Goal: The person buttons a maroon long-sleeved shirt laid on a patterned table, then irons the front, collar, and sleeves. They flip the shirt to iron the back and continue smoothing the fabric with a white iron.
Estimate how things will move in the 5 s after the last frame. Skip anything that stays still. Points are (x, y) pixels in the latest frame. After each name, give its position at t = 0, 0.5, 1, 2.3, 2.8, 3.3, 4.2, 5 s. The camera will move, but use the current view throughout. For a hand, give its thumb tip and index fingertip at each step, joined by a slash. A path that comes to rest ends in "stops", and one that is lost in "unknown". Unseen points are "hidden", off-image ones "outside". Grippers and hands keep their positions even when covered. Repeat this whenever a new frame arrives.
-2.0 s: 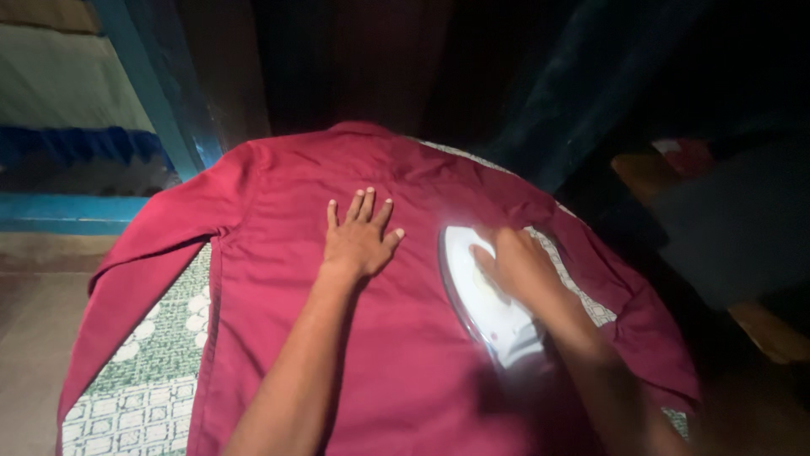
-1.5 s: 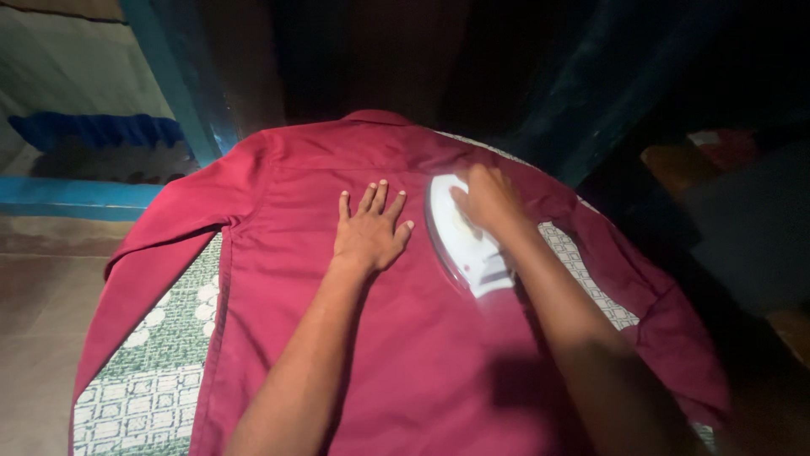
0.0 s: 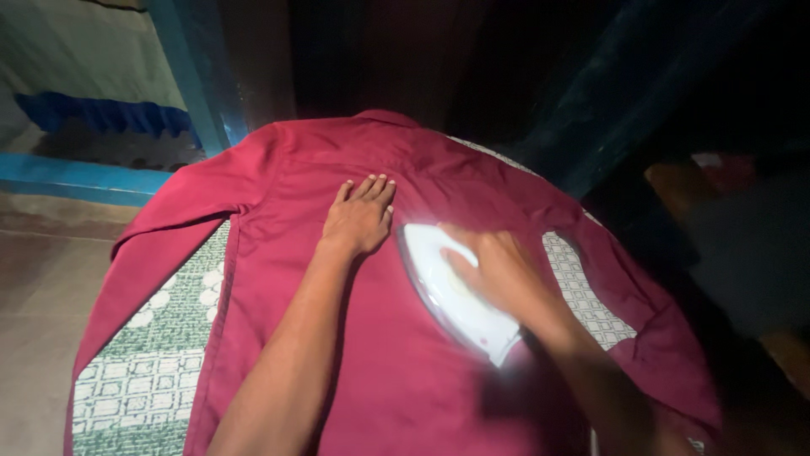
white clothes iron: (456, 289) (432, 267) (420, 217) (404, 217) (394, 295) (375, 215) (357, 204) (355, 236)
left hand: (389, 210)/(390, 181) (368, 203)/(372, 179) (365, 202)/(367, 177) (285, 207)/(294, 178) (281, 207)/(292, 180) (282, 206)/(291, 179) (281, 204)/(291, 177) (277, 202)/(284, 174)
right hand: (449, 251)/(447, 225) (419, 223)/(422, 201) (410, 170)/(424, 165) (388, 170)/(403, 156) (371, 240)/(384, 224) (355, 166)/(370, 150) (335, 154)/(347, 138) (330, 186)/(340, 165)

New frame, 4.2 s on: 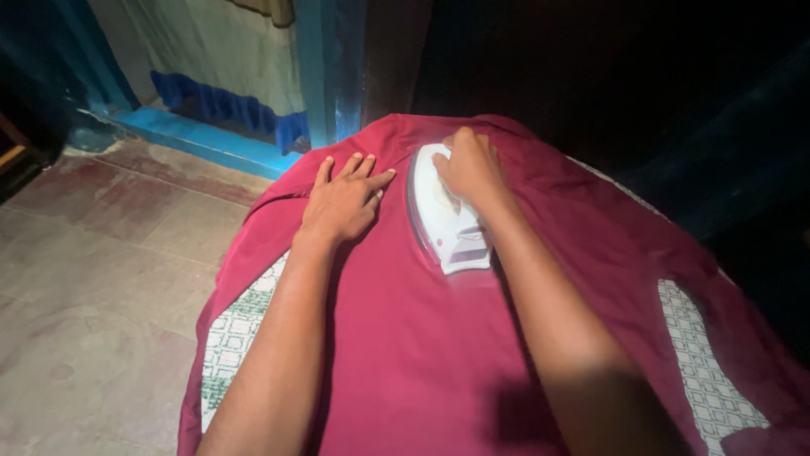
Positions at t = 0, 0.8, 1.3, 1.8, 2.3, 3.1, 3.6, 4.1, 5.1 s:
white clothes iron: (447, 210) (442, 242) (444, 261) (430, 252) (433, 265) (423, 258) (415, 271) (448, 356) (616, 367)
left hand: (376, 197)/(389, 173) (374, 194)/(383, 169) (364, 189)/(373, 166) (363, 185)/(373, 162) (357, 188)/(334, 154) (354, 176)/(328, 169) (355, 174)/(327, 169) (348, 165)/(319, 155) (456, 265)/(460, 221)
right hand: (437, 157)/(450, 143) (429, 188)/(441, 169) (431, 212)/(437, 188) (412, 202)/(420, 180) (423, 231)/(420, 204) (406, 218)/(406, 192) (403, 245)/(393, 217) (446, 337)/(430, 299) (612, 315)/(627, 306)

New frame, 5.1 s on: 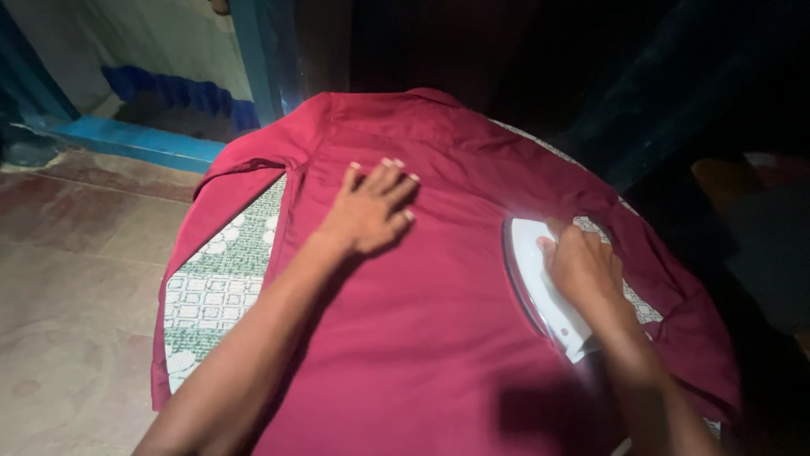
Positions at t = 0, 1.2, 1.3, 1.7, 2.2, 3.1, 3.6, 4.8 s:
white clothes iron: (548, 285) (521, 253) (532, 252) (553, 234) (586, 339) (590, 305) (579, 257) (550, 263)
left hand: (403, 215)/(405, 177) (421, 233)/(423, 193) (420, 233)/(422, 193) (418, 231)/(420, 192) (416, 229)/(418, 190) (505, 389)/(533, 336) (504, 386)/(529, 332) (501, 360)/(519, 318)
right hand: (540, 240)/(554, 233) (514, 199)/(527, 202) (527, 200)/(541, 203) (551, 187)/(565, 185) (581, 285)/(593, 287) (582, 256)/(595, 245) (572, 215)/(590, 212) (548, 219)/(552, 203)

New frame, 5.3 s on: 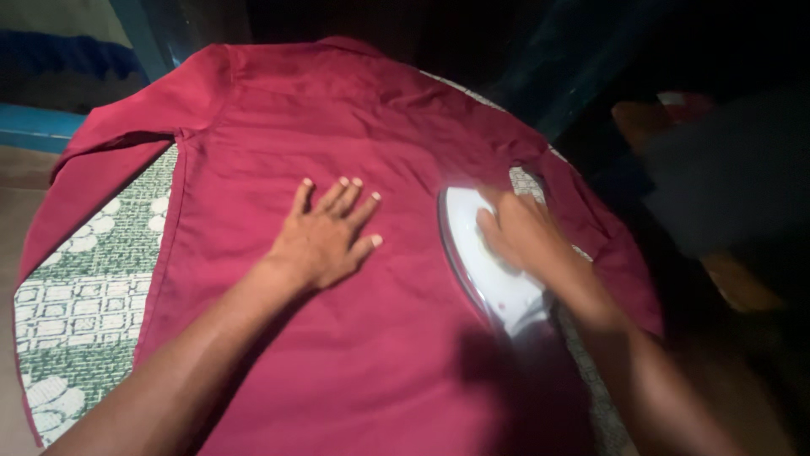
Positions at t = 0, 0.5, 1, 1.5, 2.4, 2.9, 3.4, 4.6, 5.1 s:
white clothes iron: (491, 260) (459, 194) (475, 289) (427, 179) (388, 277) (352, 166) (358, 263) (531, 346) (555, 296)
left hand: (377, 242)/(373, 193) (306, 189)/(296, 148) (290, 175)/(276, 138) (289, 174)/(274, 137) (276, 169)/(271, 135) (277, 168)/(273, 136) (274, 167)/(271, 134) (404, 283)/(411, 225) (420, 332)/(445, 281)
right hand: (484, 211)/(485, 190) (445, 147)/(450, 129) (462, 242)/(465, 215) (411, 131)/(415, 120) (361, 218)/(368, 197) (328, 107)/(348, 101) (329, 206)/(343, 195) (526, 288)/(537, 306) (552, 248)/(566, 264)

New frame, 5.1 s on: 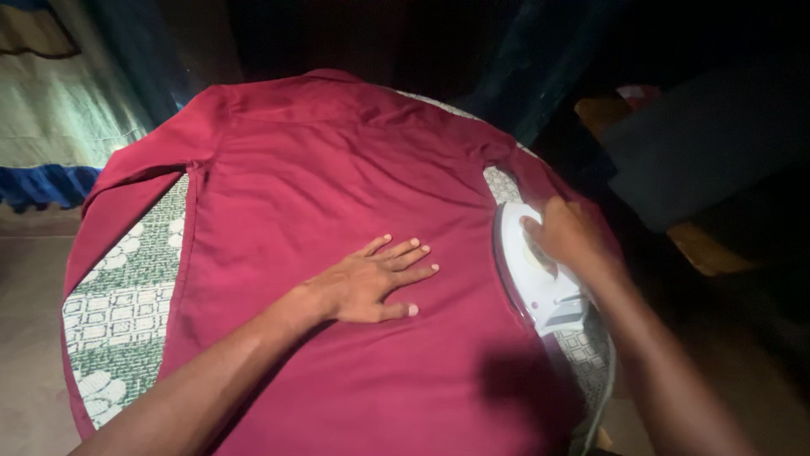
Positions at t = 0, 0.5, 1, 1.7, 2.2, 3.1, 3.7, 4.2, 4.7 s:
white clothes iron: (537, 269) (479, 271) (473, 260) (463, 280) (453, 289) (518, 306) (537, 287) (545, 282) (536, 295)
left hand: (413, 312)/(433, 265) (393, 272)/(389, 218) (388, 260)/(386, 216) (367, 242)/(375, 208) (364, 241)/(373, 210) (383, 257)/(374, 206) (425, 321)/(443, 271) (349, 263)/(358, 218) (346, 246)/(352, 212)
right hand: (527, 224)/(543, 238) (463, 229)/(469, 210) (453, 220)/(457, 198) (447, 247)/(446, 220) (439, 275)/(431, 252) (503, 289)/(496, 268) (522, 254)/(527, 243) (534, 245)/(529, 219) (533, 262)/(529, 242)

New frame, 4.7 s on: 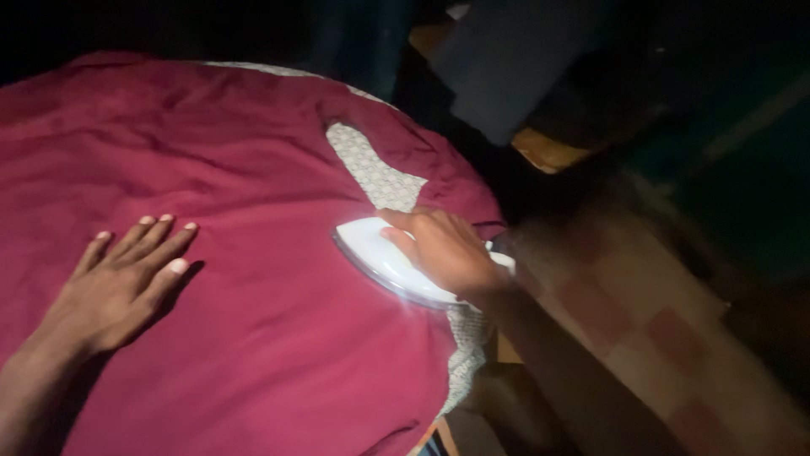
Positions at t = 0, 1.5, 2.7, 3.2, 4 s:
white clothes iron: (399, 262) (327, 207) (224, 289) (172, 241) (128, 303)
maroon long-sleeved shirt: (177, 266) (177, 266) (177, 266) (176, 281) (169, 285)
left hand: (182, 269)/(184, 226) (177, 268)/(176, 220) (37, 249)/(23, 195) outside outside
right hand: (385, 231)/(381, 210) (300, 182)/(300, 164) (189, 251)/(190, 213) (95, 194)/(110, 160) (59, 256)/(57, 223)

